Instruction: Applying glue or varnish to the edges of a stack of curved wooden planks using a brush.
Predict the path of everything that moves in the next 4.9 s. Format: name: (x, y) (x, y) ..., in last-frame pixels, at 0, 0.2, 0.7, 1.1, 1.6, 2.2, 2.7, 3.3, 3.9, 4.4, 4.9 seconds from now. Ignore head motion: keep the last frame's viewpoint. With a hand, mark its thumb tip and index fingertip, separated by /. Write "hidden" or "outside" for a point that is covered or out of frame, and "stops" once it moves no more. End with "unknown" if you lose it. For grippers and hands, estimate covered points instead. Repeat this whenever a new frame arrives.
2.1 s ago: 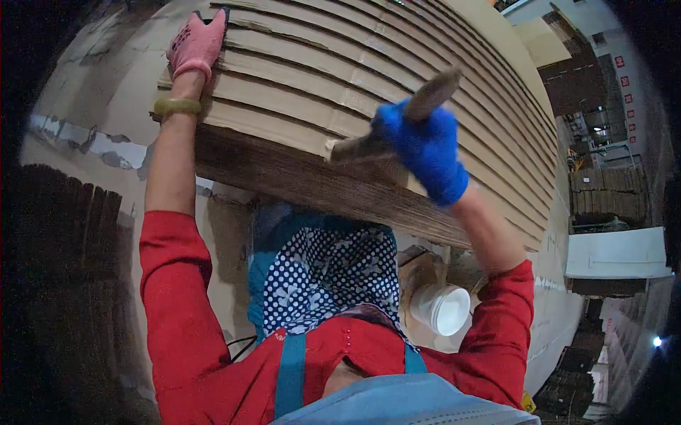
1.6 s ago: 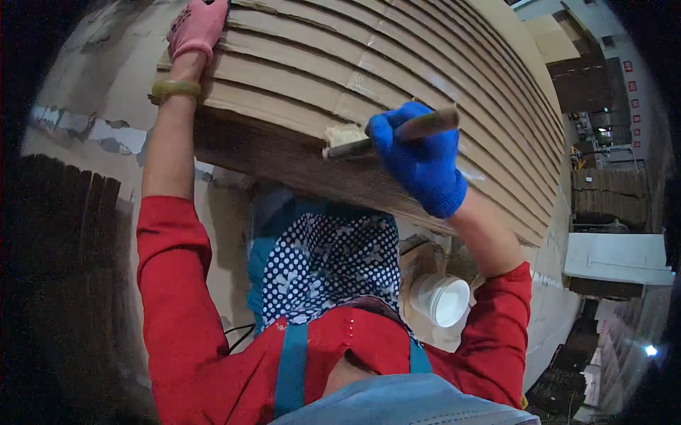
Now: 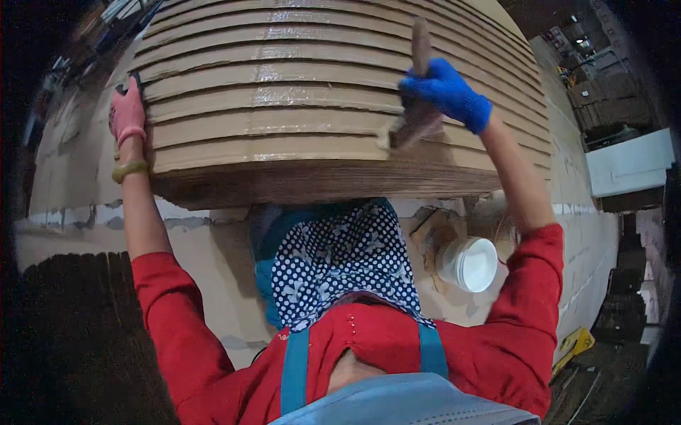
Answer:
wide wooden-handled glue brush: (418, 98) (419, 35) (355, 23) (490, 107) (503, 131) (529, 82) (504, 114) (489, 84) (428, 92) (358, 77) (325, 93)
left hand: (133, 76)/(122, 88) (132, 75)/(120, 88) (128, 78)/(116, 90) (124, 79)/(109, 90) (120, 80)/(103, 89) (116, 81)/(103, 88) (110, 84)/(97, 96) (108, 82)/(94, 92) (115, 79)/(98, 94) (121, 78)/(105, 92) (130, 76)/(116, 92)
right hand: (389, 69)/(391, 70) (424, 22)/(421, 28) outside/(379, 8) (484, 78)/(481, 83) (511, 115)/(502, 115) (539, 87)/(530, 76) (515, 108)/(511, 104) (506, 68)/(503, 74) (433, 77)/(434, 79) (355, 62)/(364, 63) outside

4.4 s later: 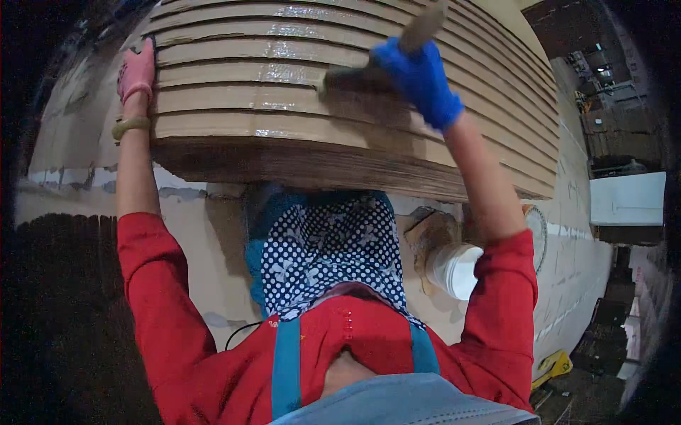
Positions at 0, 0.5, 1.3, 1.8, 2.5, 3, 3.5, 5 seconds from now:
wide wooden-handled glue brush: (375, 67) (341, 77) (274, 104) (408, 123) (508, 197) (515, 162) (495, 58) (527, 151)
left hand: (148, 39)/(129, 51) (157, 37)/(140, 52) (150, 39)/(142, 54) (148, 41)/(132, 53) (139, 44)/(123, 51) (134, 47)/(119, 53) (132, 49)/(117, 60) (132, 46)/(116, 62)
right hand: (373, 53)/(382, 55) outside (266, 117)/(286, 94) (398, 126)/(401, 115) (516, 191)/(514, 185) (527, 164)/(530, 146) (509, 46)/(510, 51) (537, 157)/(528, 154)

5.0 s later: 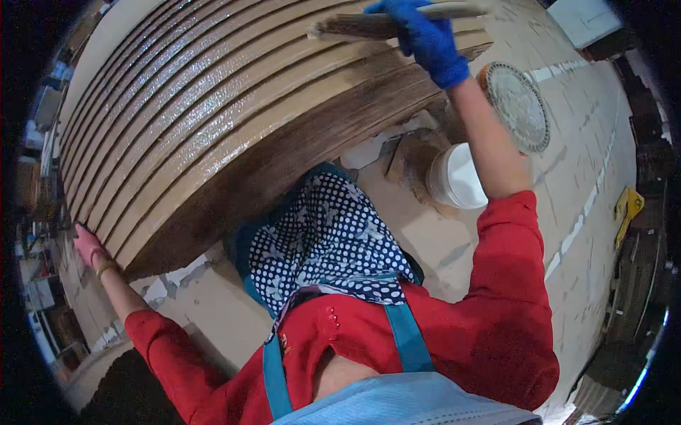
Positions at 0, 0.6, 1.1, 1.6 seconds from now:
wide wooden-handled glue brush: (381, 22) (355, 117) (277, 158) (222, 206)
right hand: (397, 18)/(387, 25) (349, 118)/(349, 114) (279, 152)/(274, 157) (221, 214)/(214, 206)

